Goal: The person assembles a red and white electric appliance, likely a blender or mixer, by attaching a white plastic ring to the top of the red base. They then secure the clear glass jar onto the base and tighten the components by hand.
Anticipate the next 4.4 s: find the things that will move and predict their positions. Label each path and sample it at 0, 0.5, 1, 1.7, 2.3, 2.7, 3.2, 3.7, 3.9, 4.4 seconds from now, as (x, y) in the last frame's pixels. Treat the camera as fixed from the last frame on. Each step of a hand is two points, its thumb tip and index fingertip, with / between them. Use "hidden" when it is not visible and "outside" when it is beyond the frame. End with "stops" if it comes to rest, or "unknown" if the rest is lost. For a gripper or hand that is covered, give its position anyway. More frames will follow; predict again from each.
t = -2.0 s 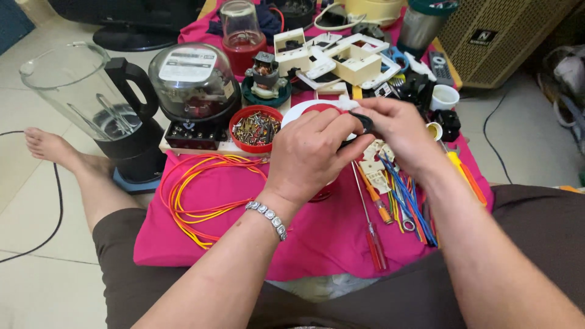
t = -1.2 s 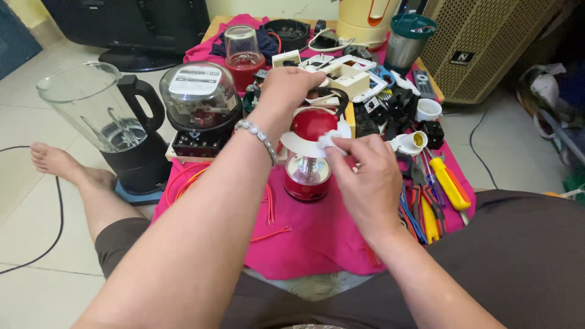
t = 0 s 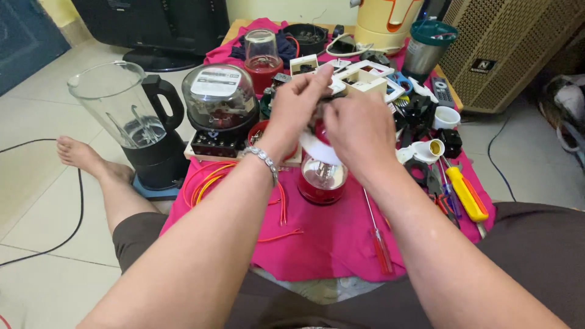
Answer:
small white tissue wad: (339, 130) (324, 128) (375, 83) (314, 96) (310, 99) (365, 92) (363, 126) (362, 96) (361, 94) (353, 106)
left hand: (327, 70)/(329, 89) (300, 63)/(338, 96) (321, 91)/(334, 74) (315, 127)/(295, 78) (321, 130)/(309, 94) (336, 126)/(320, 96) (314, 101)/(315, 99) (314, 103)/(315, 103) (313, 102)/(314, 103) (314, 108)/(317, 102)
right hand: (332, 109)/(335, 119) (332, 143)/(330, 129) (381, 94)/(383, 85) (318, 95)/(322, 100) (312, 106)/(316, 102) (376, 96)/(367, 105) (365, 123)/(368, 116) (356, 106)/(363, 97) (354, 105)/(361, 101) (369, 103)/(358, 111)

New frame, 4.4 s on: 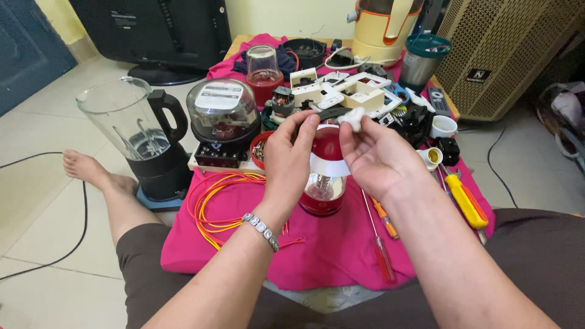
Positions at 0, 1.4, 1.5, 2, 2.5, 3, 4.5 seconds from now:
small white tissue wad: (353, 117) (339, 132) (339, 135) (330, 131) (331, 135) (327, 130) (367, 150)
left hand: (315, 119)/(317, 114) (323, 128)/(322, 116) (324, 128)/(322, 117) (313, 125)/(321, 114) (315, 129)/(322, 114) (301, 130)/(312, 113) (318, 136)/(321, 105)
right hand: (368, 114)/(358, 122) (355, 113)/(355, 123) (352, 118)/(354, 128) (341, 121)/(337, 130) (337, 122)/(335, 131) (331, 119)/(331, 122) (367, 155)/(365, 148)

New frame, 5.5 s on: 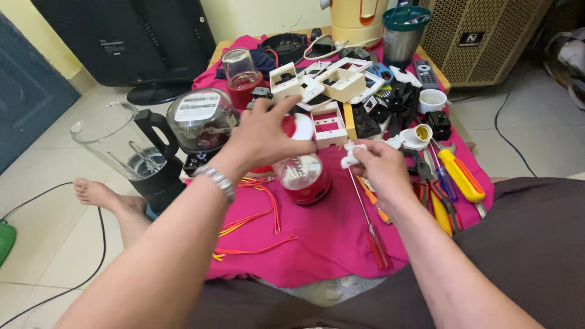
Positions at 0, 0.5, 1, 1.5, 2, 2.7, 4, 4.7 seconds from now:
red and white electric lantern: (297, 163) (293, 196) (286, 218) (290, 193) (286, 196) (298, 204) (282, 213) (291, 199)
small white tissue wad: (352, 154) (311, 174) (299, 190) (313, 171) (302, 174) (334, 176) hidden (293, 181)
left hand: (321, 150)/(298, 100) (271, 182)/(239, 147) (269, 178)/(265, 184) (285, 206)/(249, 160) (276, 227)/(263, 168) (276, 199)/(265, 167) (274, 173)/(259, 149) (273, 185)/(264, 168)
right hand: (355, 149)/(356, 143) (310, 175)/(309, 165) (302, 190)/(299, 180) (318, 170)/(316, 162) (309, 170)/(308, 166) (342, 176)/(344, 173) (283, 181)/(280, 185) (301, 183)/(296, 175)

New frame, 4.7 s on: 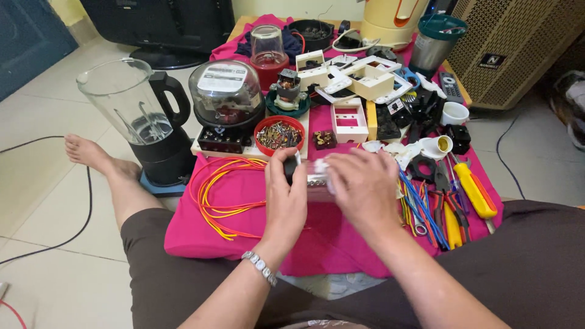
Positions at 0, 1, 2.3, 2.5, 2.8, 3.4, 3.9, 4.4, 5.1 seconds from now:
red and white electric lantern: (320, 186) (318, 181) (322, 192) (326, 188) (337, 170) (335, 176) (348, 183) (339, 182) (340, 181)
small white tissue wad: (322, 168) (331, 168) (329, 177) hidden hidden hidden (373, 163) (363, 161) (348, 158)
left hand: (305, 168)/(296, 151) (301, 152)/(298, 167) (317, 161)/(311, 142) (326, 171)/(321, 140) (359, 180)/(352, 141) (332, 180)/(315, 129) (343, 198)/(313, 133) (315, 216)/(326, 136) (301, 217)/(319, 134)
right hand: (330, 172)/(325, 162) (335, 180)/(333, 171) (331, 186)/(331, 178) (331, 166)/(323, 162) (342, 142)/(328, 149) (324, 172)/(318, 156) (378, 162)/(376, 160) (335, 166)/(332, 159) (355, 162)/(350, 152)

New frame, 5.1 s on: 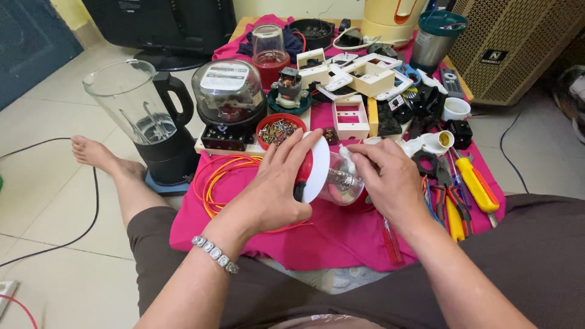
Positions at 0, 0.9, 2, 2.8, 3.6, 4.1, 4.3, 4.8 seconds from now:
red and white electric lantern: (339, 177) (348, 181) (329, 168) (324, 160) (339, 159) (329, 166) (326, 162) (339, 168)
small white tissue wad: (347, 155) (354, 155) (345, 173) (342, 178) (353, 136) (353, 155) (350, 154) (352, 146)
left hand: (301, 213)/(318, 131) (305, 213)/(339, 138) (314, 188)/(289, 130) (313, 161)/(279, 130) (334, 176)/(309, 110) (330, 141)/(291, 128) (322, 132)/(285, 127) (324, 172)/(309, 114)
right hand: (354, 159)/(349, 149) (363, 157)/(365, 156) (350, 182)/(349, 171) (348, 185)/(341, 176) (358, 139)/(357, 134) (363, 162)/(357, 151) (360, 164)/(355, 153) (359, 147)/(361, 148)

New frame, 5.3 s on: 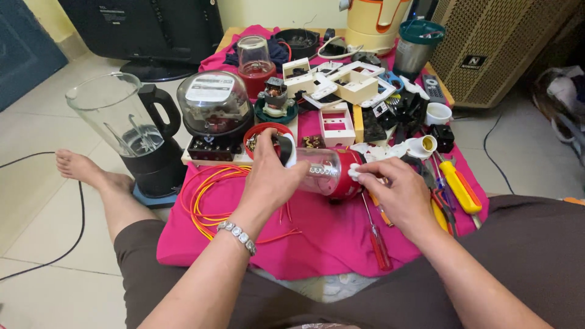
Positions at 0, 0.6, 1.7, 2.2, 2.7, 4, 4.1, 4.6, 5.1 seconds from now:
red and white electric lantern: (320, 170) (316, 168) (311, 162) (310, 165) (312, 164) (306, 182) (308, 181) (306, 180) (303, 178)
small white tissue wad: (355, 171) (346, 153) (334, 159) (343, 144) (349, 151) (348, 180) (353, 177) (323, 176) (318, 153)
left hand: (303, 167)/(275, 130) (299, 160)/(268, 133) (310, 136)/(262, 114) (304, 139)/(260, 116) (309, 143)/(265, 113) (286, 144)/(273, 146) (286, 146)/(273, 152) (277, 146)/(267, 152) (274, 146)/(271, 152)
right hand: (359, 180)/(358, 169) (353, 159)/(352, 150) (341, 168)/(334, 159) (352, 148)/(349, 142) (355, 155)/(353, 149) (354, 189)/(353, 178) (357, 187)/(356, 176) (327, 185)/(326, 179) (319, 152)/(324, 152)

